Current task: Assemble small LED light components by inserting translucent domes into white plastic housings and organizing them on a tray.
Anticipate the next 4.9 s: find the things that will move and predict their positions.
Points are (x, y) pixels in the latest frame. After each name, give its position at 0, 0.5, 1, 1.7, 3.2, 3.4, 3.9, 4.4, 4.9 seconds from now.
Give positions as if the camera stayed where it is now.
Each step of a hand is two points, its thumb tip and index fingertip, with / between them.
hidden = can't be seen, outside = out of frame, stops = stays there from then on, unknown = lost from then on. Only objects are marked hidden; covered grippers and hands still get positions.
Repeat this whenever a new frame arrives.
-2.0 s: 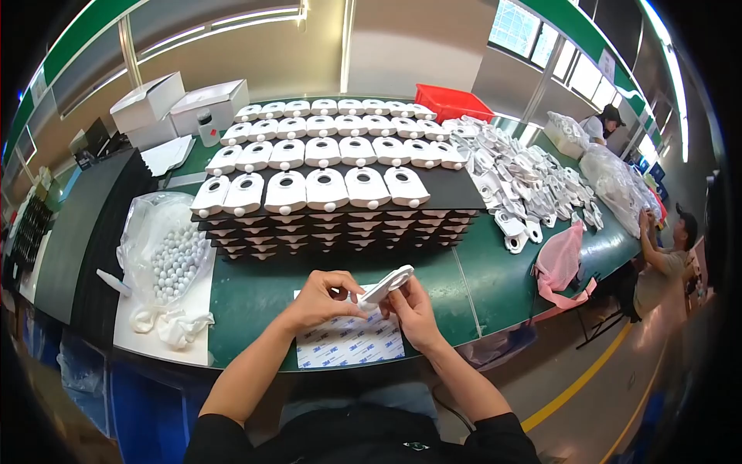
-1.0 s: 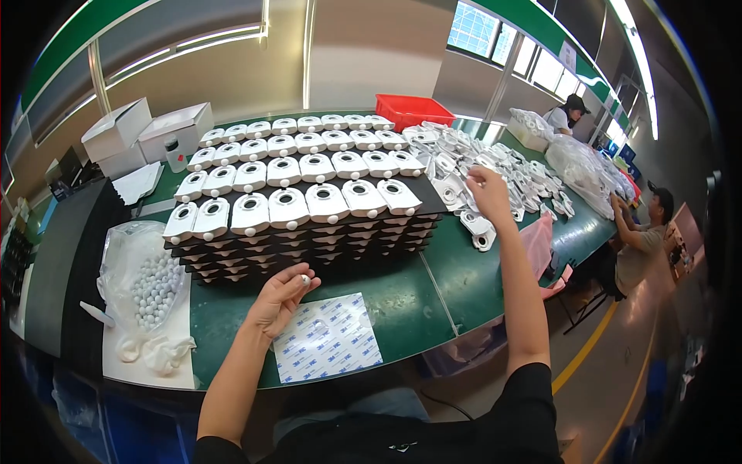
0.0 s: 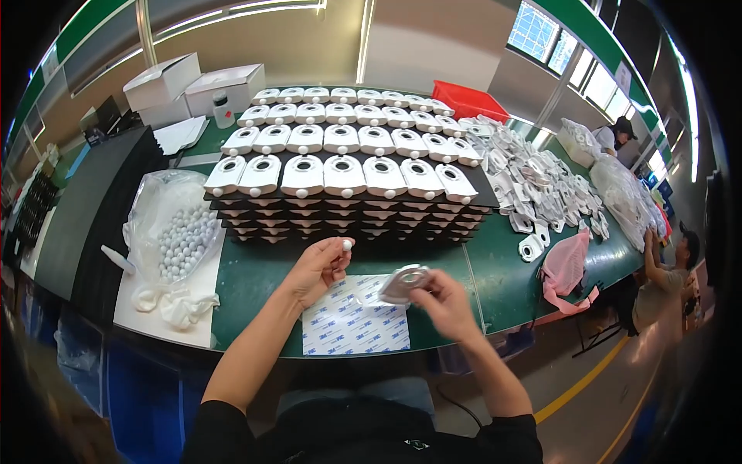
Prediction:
white plastic housing: (405, 283) (368, 297) (360, 305) (407, 273) (477, 186) stops
small translucent dome: (347, 245) (352, 249) (355, 248) (374, 277) (483, 201) (483, 201) (483, 201) hidden hidden
left hand: (342, 242)/(351, 244) (348, 253)/(348, 243) (351, 250)/(358, 242) (374, 289)/(375, 274) (354, 248)/(368, 254) (352, 246)/(367, 252) (341, 264)/(346, 253) (100, 219)/(75, 207) (95, 236)/(84, 235)
right hand: (414, 294)/(415, 286) (381, 302)/(380, 295) (375, 308)/(375, 296) (408, 277)/(403, 269) (495, 181)/(487, 187) (509, 199)/(495, 198) (493, 230)/(489, 228) stops

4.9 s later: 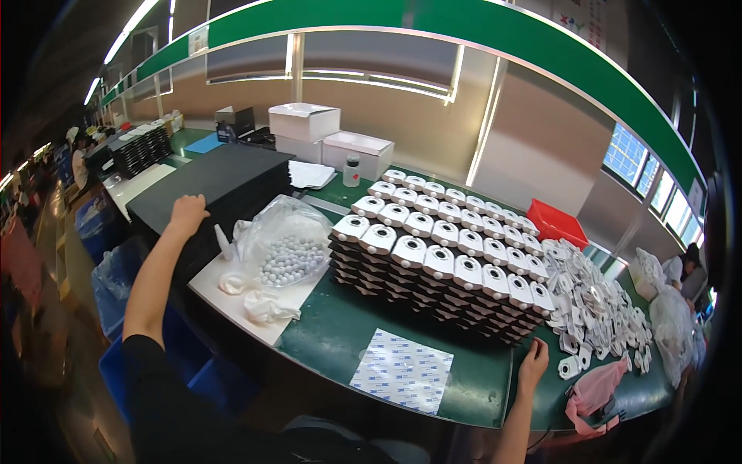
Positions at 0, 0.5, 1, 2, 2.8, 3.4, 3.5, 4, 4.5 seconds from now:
black tray sheet: (211, 181) (394, 151) (451, 228) stops
white plastic housing: (569, 367) (569, 367) (569, 367) (569, 367) (569, 367) (569, 367) (569, 367) (543, 346) (541, 352)
left hand: (209, 212)/(199, 205) (302, 183)/(319, 164) (384, 262)/(397, 233) (327, 251)/(355, 193) (327, 250)/(357, 197) (299, 233)/(311, 191) (285, 232)/(294, 209) (293, 257)/(286, 237) (301, 261)/(300, 250)
right hand: (537, 342)/(536, 340) (535, 344)/(535, 342) (532, 346)/(534, 342) (536, 318)/(558, 280) (540, 328)/(547, 274) (572, 358)/(580, 323) (575, 370)/(581, 337) (547, 360)/(555, 348) (546, 362)/(548, 342)

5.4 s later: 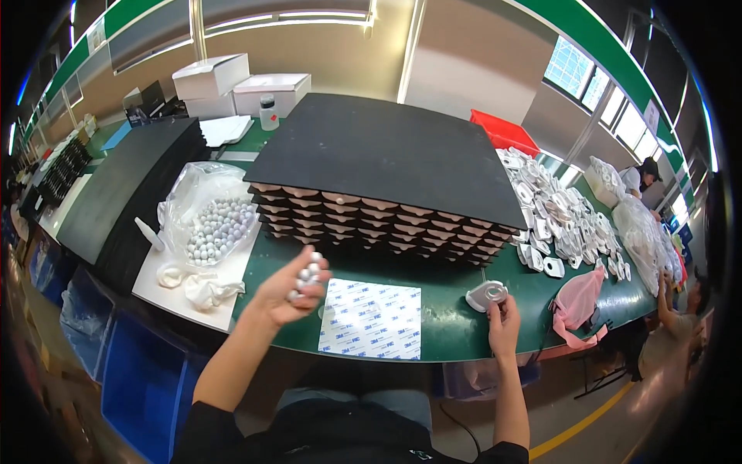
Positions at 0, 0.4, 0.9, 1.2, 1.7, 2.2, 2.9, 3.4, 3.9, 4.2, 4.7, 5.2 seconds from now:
white plastic housing: (486, 296) (409, 302) (385, 305) (382, 310) (432, 282) (432, 282) (424, 286) (322, 129) (290, 130) stops
handful of translucent domes: (307, 276) (360, 274) (358, 277) (357, 275) (368, 270) (373, 275) (377, 282) (366, 269) (362, 267) (359, 265) stops
left hand: (308, 244)/(318, 263) (382, 252)/(393, 254) (376, 255)/(384, 256) (377, 254)/(385, 249) (389, 273)/(392, 268) (395, 286)/(398, 273) (395, 305)/(390, 293) (362, 234)/(380, 263) (360, 232)/(379, 256) (359, 230)/(377, 253) stops
right hand: (494, 304)/(493, 301) (421, 312)/(420, 304) (399, 310)/(399, 303) (399, 311)/(398, 304) (431, 291)/(428, 282) (430, 290)/(428, 281) (421, 291)/(418, 285) (338, 129)/(344, 116) (317, 124)/(320, 123) (323, 179)/(325, 150) (349, 208)/(346, 166) (386, 212)/(390, 178)

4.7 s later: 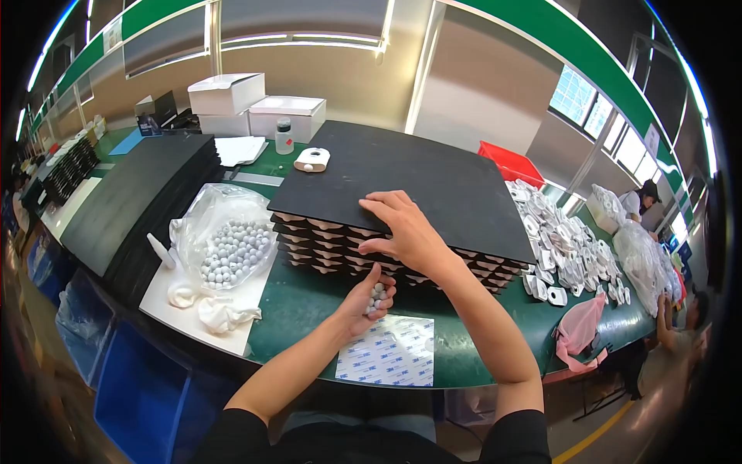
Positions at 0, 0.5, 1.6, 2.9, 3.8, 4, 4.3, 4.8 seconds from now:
white plastic housing: hidden hidden hidden (534, 287) (514, 321) (511, 318) (507, 321) (494, 336)
left hand: (375, 264)/(389, 285) (374, 266)/(387, 283) (367, 268)/(377, 270) (385, 275)/(391, 285) (389, 279)/(388, 283) (389, 274)/(397, 276) (399, 290)/(406, 276) (399, 283)/(403, 284)
right hand: (370, 242)/(369, 201) (405, 247)/(410, 214) (490, 268)/(499, 233) (531, 299)/(544, 287) (514, 322)/(535, 321) (513, 321)/(534, 317) (514, 327)/(527, 318) (500, 338)/(505, 334)

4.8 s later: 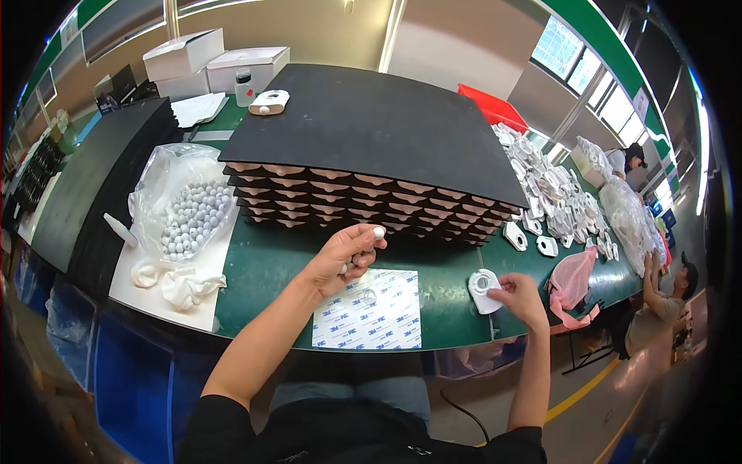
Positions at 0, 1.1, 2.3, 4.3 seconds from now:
handful of translucent domes: (349, 263) (347, 263) (364, 269) (348, 262)
white plastic housing: (485, 290) (378, 297) (429, 276) (305, 103)
white plastic housing: (515, 235) (515, 235) (515, 235) (501, 266)
left hand: (375, 234)/(380, 235) (372, 237)/(380, 229) (394, 279)/(387, 277) (368, 235)/(376, 226)
right hand: (491, 292)/(496, 287) (394, 299)/(394, 290) (426, 279)/(422, 274) (495, 280)/(503, 275)

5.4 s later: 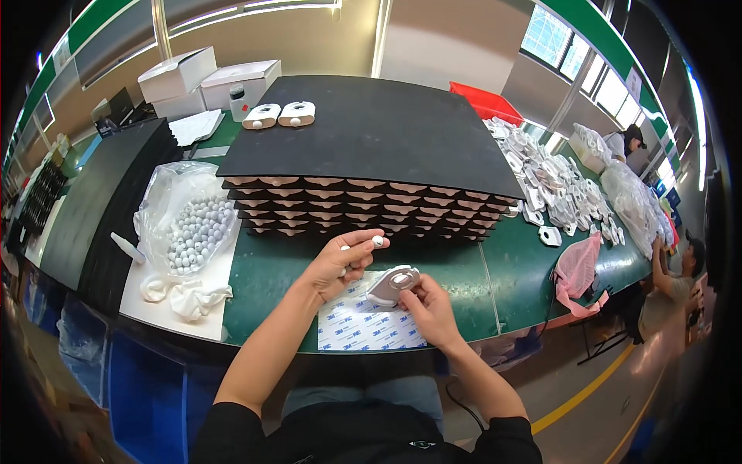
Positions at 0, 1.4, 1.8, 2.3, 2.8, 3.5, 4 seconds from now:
black tray sheet: (371, 133) (371, 133) (371, 133) (371, 133) (371, 133) (371, 133) (393, 133)
handful of translucent domes: (345, 261) (363, 265) (360, 265) (367, 274) (351, 270) (344, 271) (354, 266)
white plastic housing: (393, 284) (429, 266) (426, 267) (419, 269) (356, 103) (388, 82) (388, 82)
left hand: (374, 243)/(381, 233) (394, 280)/(396, 265) (391, 283)/(396, 267) (395, 299)/(391, 284) (373, 236)/(381, 237) (363, 255)/(368, 235) (376, 250)/(383, 237)
right hand: (404, 296)/(401, 290) (428, 271)/(420, 265) (426, 271)/(418, 265) (420, 276)/(413, 269) (367, 112)/(376, 103) (517, 145)/(524, 139) (498, 162)/(499, 158)

